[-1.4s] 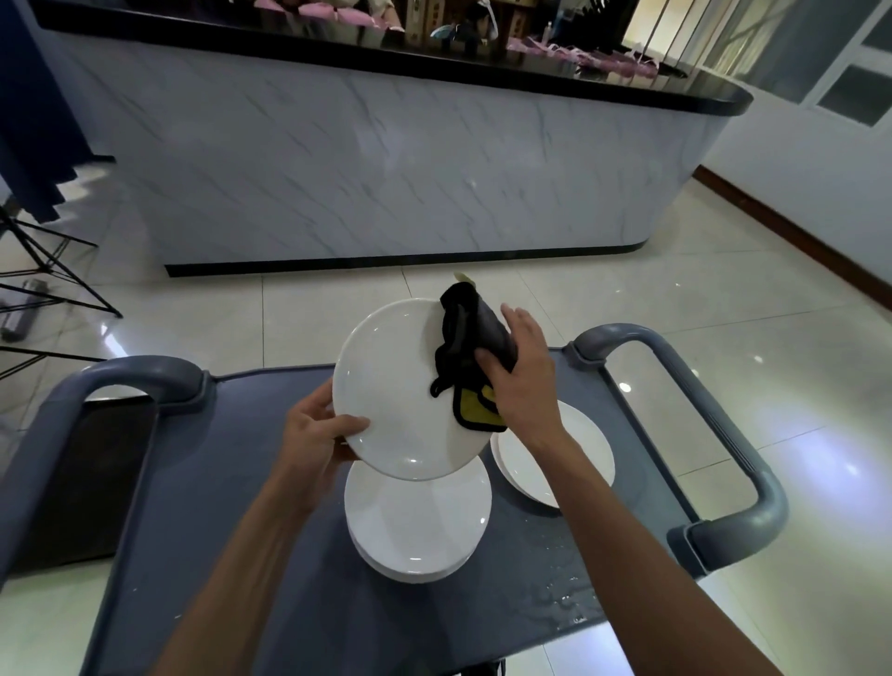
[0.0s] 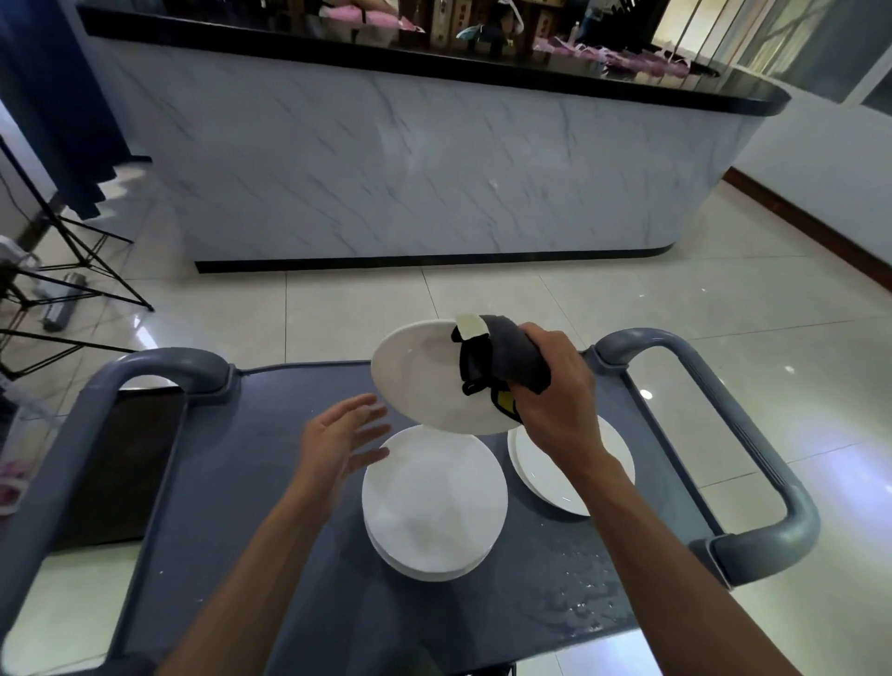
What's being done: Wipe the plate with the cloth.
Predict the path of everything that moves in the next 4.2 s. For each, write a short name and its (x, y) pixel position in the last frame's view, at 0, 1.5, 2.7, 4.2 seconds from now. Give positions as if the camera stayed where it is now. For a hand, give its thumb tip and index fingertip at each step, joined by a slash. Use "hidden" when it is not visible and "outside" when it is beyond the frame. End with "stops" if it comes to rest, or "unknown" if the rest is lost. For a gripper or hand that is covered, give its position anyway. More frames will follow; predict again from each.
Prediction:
black and yellow cloth: (496, 360) (468, 466) (428, 421) (462, 408)
white round plate: (446, 376) (433, 414) (445, 433) (425, 401)
left hand: (367, 408)/(378, 401) (407, 442)/(413, 420) (425, 458)/(434, 435) (391, 425)/(397, 403)
right hand: (515, 378)/(520, 333) (481, 470)/(493, 415) (449, 420)/(437, 383) (488, 408)/(480, 372)

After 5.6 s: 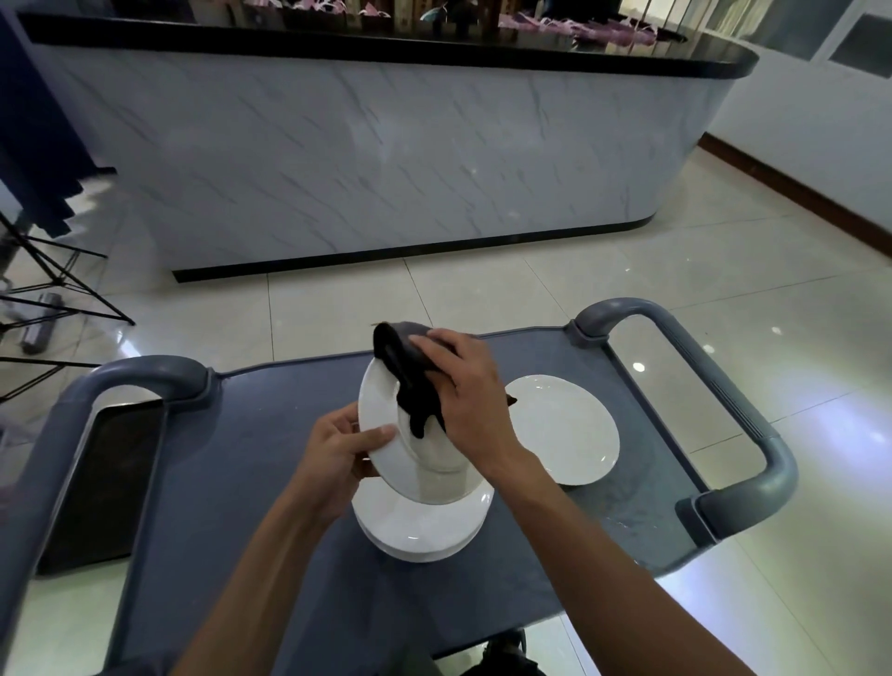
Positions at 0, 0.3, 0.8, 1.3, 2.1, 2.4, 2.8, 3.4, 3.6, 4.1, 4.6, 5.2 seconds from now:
black and yellow cloth: (408, 371) (395, 388) (461, 380) (531, 413) (673, 425) (689, 427) (685, 427) (669, 440) (665, 443) (598, 428) (443, 435) (391, 467)
white round plate: (424, 422) (420, 429) (419, 409) (465, 390) (572, 377) (574, 401) (570, 419) (562, 429) stops
left hand: (394, 430)/(401, 409) (395, 441)/(398, 417) (387, 431)/(392, 408) (443, 402)/(443, 381) (564, 408)/(575, 394) (574, 437)/(591, 419) (569, 481)/(587, 449) (578, 504)/(589, 475) (575, 502)/(585, 481) (543, 479)/(541, 471) (355, 489)/(350, 483) (369, 486)/(352, 482)
right hand: (433, 366)/(419, 339) (420, 383)/(405, 355) (480, 375)/(472, 340) (557, 411)/(548, 378) (697, 424)/(691, 391) (710, 425)/(703, 393) (703, 428)/(697, 396) (687, 441)/(677, 409) (685, 443)/(673, 412) (617, 427)/(605, 397) (464, 429)/(444, 402) (405, 458)/(394, 434)

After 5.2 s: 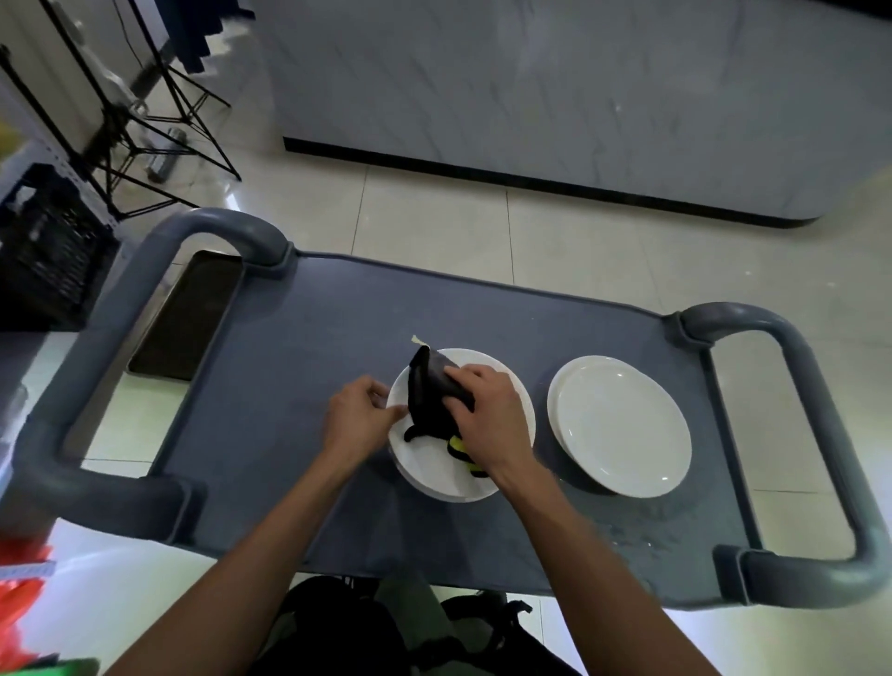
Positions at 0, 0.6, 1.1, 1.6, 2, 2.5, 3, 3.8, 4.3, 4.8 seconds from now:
black and yellow cloth: (433, 400) (439, 396) (442, 389) (430, 395) (458, 354) (526, 353) (542, 407) (629, 348) (596, 418) (632, 406)
white round plate: (461, 422) (461, 419) (464, 412) (467, 415) (475, 415) (500, 349) (558, 349) (640, 420) (635, 420) (627, 416)
left hand: (407, 409)/(392, 399) (401, 402)/(410, 398) (413, 414)/(428, 382) (410, 425)/(441, 386) (419, 427)/(445, 380) (449, 391)/(458, 336) (501, 397)/(511, 343) (577, 462)/(580, 405) (566, 460)/(583, 401) (560, 457)/(568, 393)
right hand: (450, 397)/(447, 369) (453, 415)/(462, 371) (471, 411)/(465, 371) (453, 409)/(445, 372) (482, 359)/(475, 327) (550, 362)/(538, 329) (569, 415)/(555, 379) (656, 348)/(644, 313) (624, 424)/(597, 389) (657, 405)/(646, 373)

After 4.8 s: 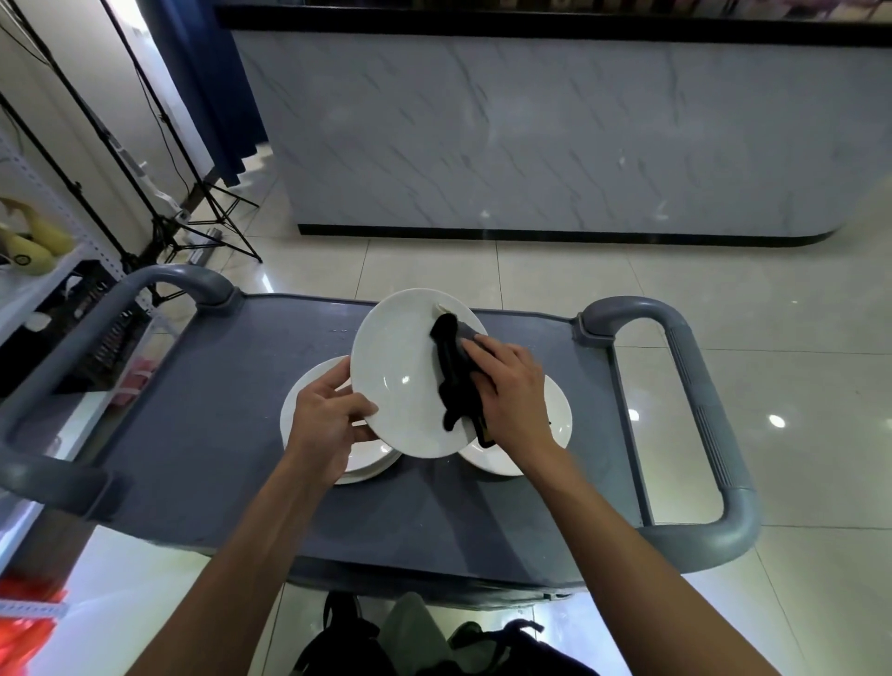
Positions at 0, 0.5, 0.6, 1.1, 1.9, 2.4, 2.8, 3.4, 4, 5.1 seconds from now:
black and yellow cloth: (457, 374) (433, 411) (424, 415) (405, 374) (460, 338) (403, 366) (343, 350) (339, 298) (350, 320) (366, 332)
white round plate: (424, 372) (403, 358) (404, 356) (443, 383) (420, 368) (371, 326) (347, 306) (333, 336) (300, 335) (319, 330)
left hand: (373, 413)/(380, 359) (360, 405)/(359, 352) (363, 403)/(361, 349) (392, 424)/(406, 371) (368, 411)/(379, 358) (328, 373)/(333, 323) (304, 350)/(313, 300) (284, 362)/(303, 314) (246, 353)/(266, 304) (262, 348)/(271, 343)
right hand: (480, 372)/(466, 343) (455, 415)/(440, 382) (444, 416)/(430, 384) (428, 370)/(414, 339) (481, 332)/(475, 300) (424, 370)/(418, 336) (361, 351)/(353, 322) (357, 285)/(361, 258) (353, 311)/(356, 270) (384, 340)/(369, 296)

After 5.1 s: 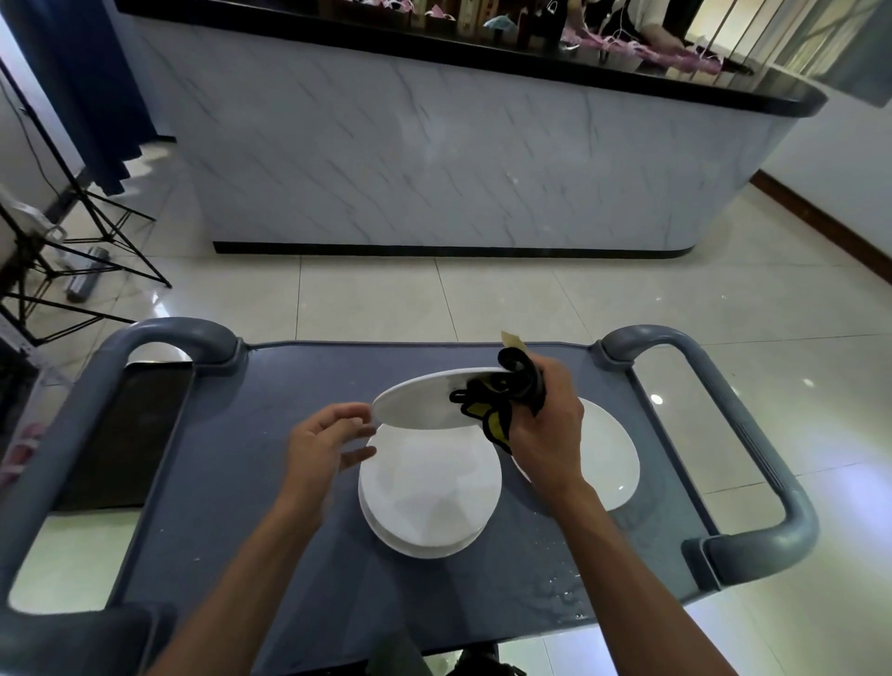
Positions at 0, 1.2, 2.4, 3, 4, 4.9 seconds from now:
black and yellow cloth: (502, 397) (491, 444) (434, 422) (431, 376) (442, 397) (476, 398)
white round plate: (443, 399) (410, 390) (424, 407) (444, 412) (407, 371) (412, 384)
left hand: (357, 421)/(371, 415) (368, 406)/(373, 383) (394, 418)/(395, 391) (414, 415)/(421, 386) (366, 390)/(371, 363) (362, 401)/(372, 374)
right hand: (514, 402)/(513, 361) (507, 436)/(503, 391) (459, 428)/(449, 386) (453, 363)/(436, 333) (465, 398)/(459, 361) (497, 389)/(490, 351)

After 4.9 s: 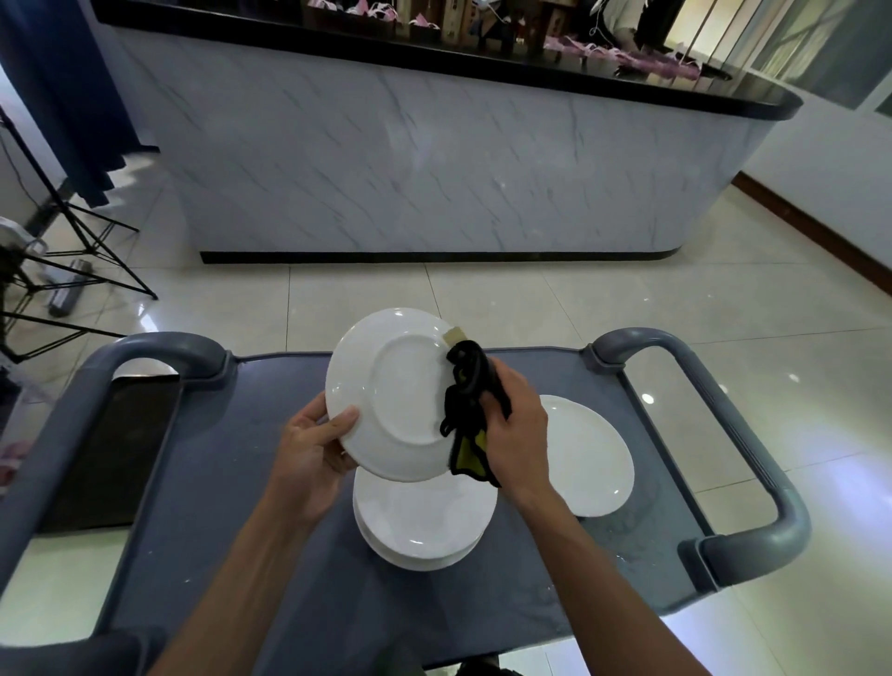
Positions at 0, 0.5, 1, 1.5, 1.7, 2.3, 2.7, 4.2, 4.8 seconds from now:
black and yellow cloth: (470, 407) (449, 382) (398, 421) (446, 387) (450, 402) (406, 437) (440, 431) (700, 455) (691, 471)
white round plate: (404, 394) (425, 431) (422, 443) (415, 428) (409, 426) (392, 392) (399, 392) (589, 425) (577, 451)
left hand: (354, 413)/(364, 386) (389, 443)/(392, 407) (389, 451)/(399, 419) (374, 445)/(382, 411) (364, 442)/(374, 411) (348, 411)/(355, 385) (357, 404)/(362, 382) (590, 462)/(604, 447) (577, 515)/(596, 493)
right hand: (490, 397)/(482, 359) (472, 369)/(453, 332) (421, 420)/(403, 389) (464, 371)/(450, 340) (470, 386)/(460, 353) (428, 435)/(423, 398) (464, 427)/(457, 391) (717, 455)/(715, 420) (708, 472)/(703, 438)

